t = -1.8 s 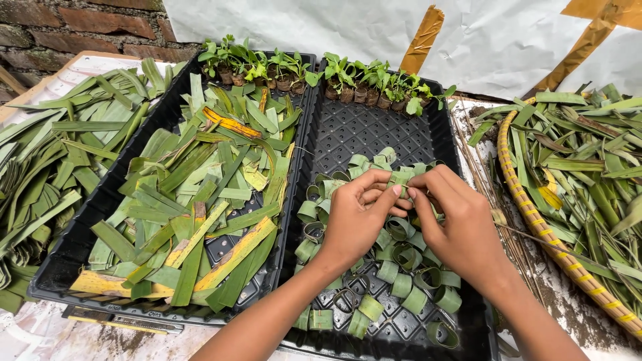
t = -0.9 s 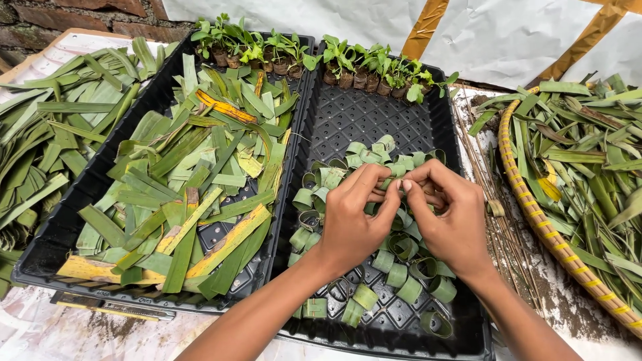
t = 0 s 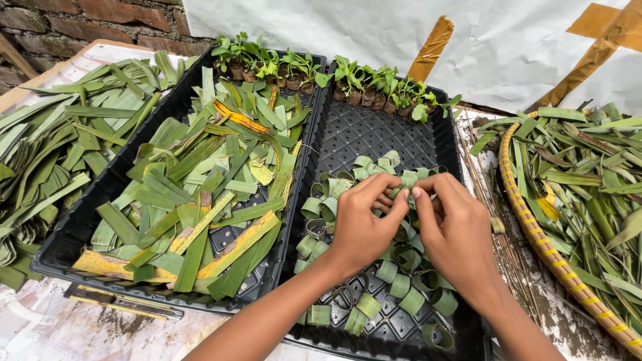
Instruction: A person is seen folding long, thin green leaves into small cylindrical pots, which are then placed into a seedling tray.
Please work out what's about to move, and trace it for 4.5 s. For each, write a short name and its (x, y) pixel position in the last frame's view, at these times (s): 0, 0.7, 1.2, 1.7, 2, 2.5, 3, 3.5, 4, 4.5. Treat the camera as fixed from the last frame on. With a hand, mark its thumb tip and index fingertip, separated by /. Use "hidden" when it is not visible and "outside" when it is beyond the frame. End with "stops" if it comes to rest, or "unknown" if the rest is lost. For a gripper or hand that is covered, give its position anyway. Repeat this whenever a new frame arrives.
thin brown pinning stick: (492, 227) (495, 231) (504, 228) (498, 218) (461, 212) (519, 179) (518, 185) (513, 194) (512, 197) (475, 194)
left hand: (402, 193)/(404, 192) (402, 188)/(401, 193) (402, 193)/(398, 197) (404, 183)/(414, 187) (400, 189)/(411, 185) (387, 181)/(396, 167) (383, 179)/(396, 165) (383, 178)/(397, 166) (380, 175)/(396, 167) (270, 160)/(283, 151)
right hand: (419, 189)/(413, 195) (420, 189)/(415, 193) (446, 207)/(433, 196) (426, 193)/(420, 194) (422, 195)/(417, 194) (460, 169)/(446, 181) (456, 183)/(445, 189) (424, 207)/(435, 214) (432, 194)/(431, 191) (356, 197)/(366, 198)

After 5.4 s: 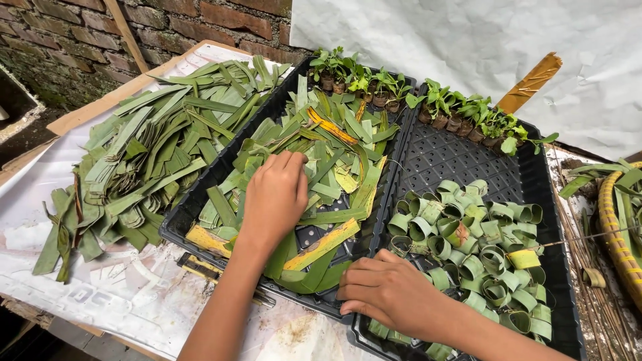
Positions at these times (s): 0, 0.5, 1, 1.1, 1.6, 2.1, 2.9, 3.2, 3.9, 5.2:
dark green leaf strip: hidden hidden hidden (335, 173) (332, 174) (331, 172) (377, 203) (471, 265) (546, 267) (526, 275)
left hand: (299, 172)/(302, 166) (307, 199)/(314, 187) (294, 220)/(327, 200) (294, 217)/(322, 200) (295, 218)/(322, 199) (297, 212)/(323, 201) (339, 208)/(337, 224) (423, 263)/(425, 270) (530, 271)/(524, 276) (518, 275)/(513, 280)
right hand: (340, 310)/(342, 299) (339, 322)/(343, 315) (341, 227)/(344, 230) (347, 203)/(343, 203) (337, 189)/(342, 186) (343, 177)/(346, 184) (413, 201)/(413, 213) (494, 260)/(489, 271) (527, 303)/(534, 294) (559, 244)/(557, 235)

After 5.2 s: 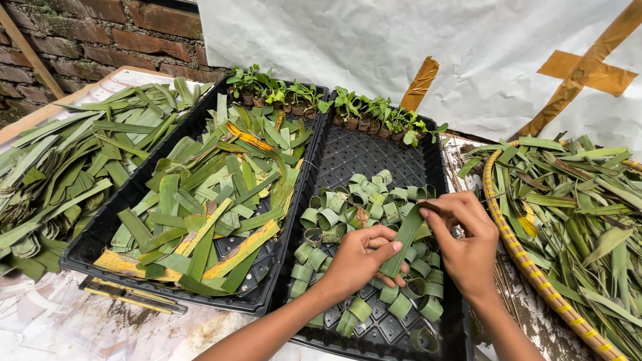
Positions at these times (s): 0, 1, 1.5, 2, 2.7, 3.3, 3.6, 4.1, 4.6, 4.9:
dark green leaf strip: (403, 242) (401, 250) (392, 240) (391, 222) (387, 224) (400, 226) (406, 227) (399, 232) (304, 194) (252, 218)
left hand: (402, 244)/(401, 250) (406, 244)/(398, 257) (381, 225)/(389, 234) (387, 224)/(390, 217) (381, 230)/(378, 222) (389, 224)/(393, 223) (401, 235)/(405, 227) (393, 233)/(396, 228) (290, 194)/(289, 192) (209, 187)/(218, 194)
right hand: (426, 211)/(423, 204) (406, 233)/(400, 215) (394, 234)/(394, 215) (392, 238)/(390, 219) (391, 249)/(406, 228) (401, 237)/(406, 244) (408, 228)/(407, 234) (400, 234)/(400, 241) (302, 195)/(299, 197) (240, 191)/(237, 191)

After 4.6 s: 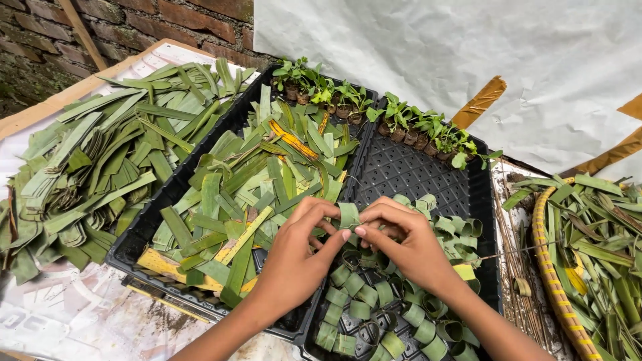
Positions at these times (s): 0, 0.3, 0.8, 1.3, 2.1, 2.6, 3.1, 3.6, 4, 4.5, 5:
dark green leaf strip: (348, 216) (291, 230) stops
long green leaf strip: hidden hidden hidden (242, 155) (383, 167) (448, 198) (429, 245) (475, 264) (484, 267) (481, 237) (439, 282)
left hand: (347, 231)/(344, 225) (260, 204)/(266, 210) (204, 175)/(217, 157) (224, 161)/(226, 159) (360, 222)/(354, 221) (388, 197)/(396, 199) (447, 191)/(444, 195) (456, 296)/(461, 268) (457, 255)/(454, 238) (449, 229)/(452, 246) (476, 255)/(469, 257)
right hand: (357, 231)/(353, 231) (290, 212)/(286, 209) (251, 146)/(241, 133) (252, 155)/(254, 152) (405, 109)/(410, 111) (517, 201)/(510, 206) (419, 297)/(429, 311) (485, 238)/(483, 231) (503, 230)/(503, 227) (525, 248)/(526, 247) (450, 273)/(454, 273)

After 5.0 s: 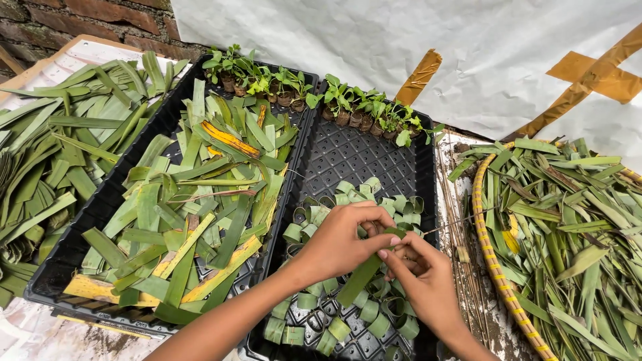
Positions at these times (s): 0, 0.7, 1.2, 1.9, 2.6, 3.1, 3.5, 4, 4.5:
long green leaf strip: (369, 268) (374, 257) (365, 244) (367, 241) (366, 234) (376, 233) (381, 228) (384, 236) (364, 225)
left hand: (398, 239)/(393, 241) (382, 250)/(380, 247) (374, 234)/(382, 239) (357, 231)/(372, 218) (360, 243)/(374, 207) (361, 238)/(361, 238) (373, 245)/(376, 224) (373, 251)/(380, 232) (360, 233)/(362, 229)
right hand: (382, 256)/(385, 255) (399, 231)/(396, 227) (391, 248)/(389, 226) (368, 243)/(369, 228) (369, 240)/(377, 241) (379, 235)/(380, 240) (381, 231)/(382, 243) (388, 236)/(382, 238) (414, 249)/(410, 234)

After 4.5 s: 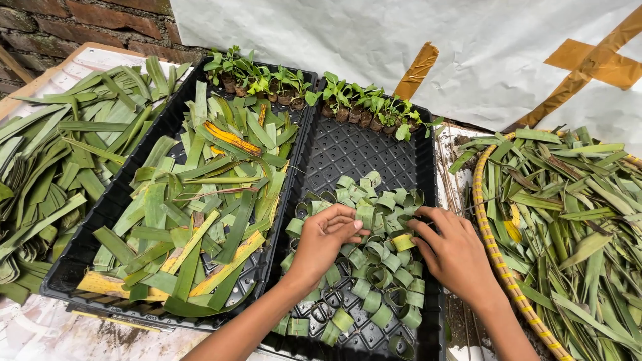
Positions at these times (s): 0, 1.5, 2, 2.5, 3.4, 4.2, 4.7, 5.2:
thin brown pinning stick: (451, 221) (426, 257) (428, 265) (427, 271) (428, 270) hidden hidden hidden
left hand: (360, 225)/(362, 221) (360, 229)/(362, 218) (358, 234)/(361, 223) (357, 236)/(362, 236) (355, 237)/(358, 242) (356, 217)/(360, 227) (359, 223)/(362, 233) (359, 221)/(362, 232)
right hand: (415, 240)/(411, 225) (379, 238)/(371, 224) (377, 238)/(368, 233) (372, 238)/(364, 243) (365, 234)/(363, 250) (383, 234)/(375, 231) (386, 239)/(373, 235) (381, 241)/(375, 237)

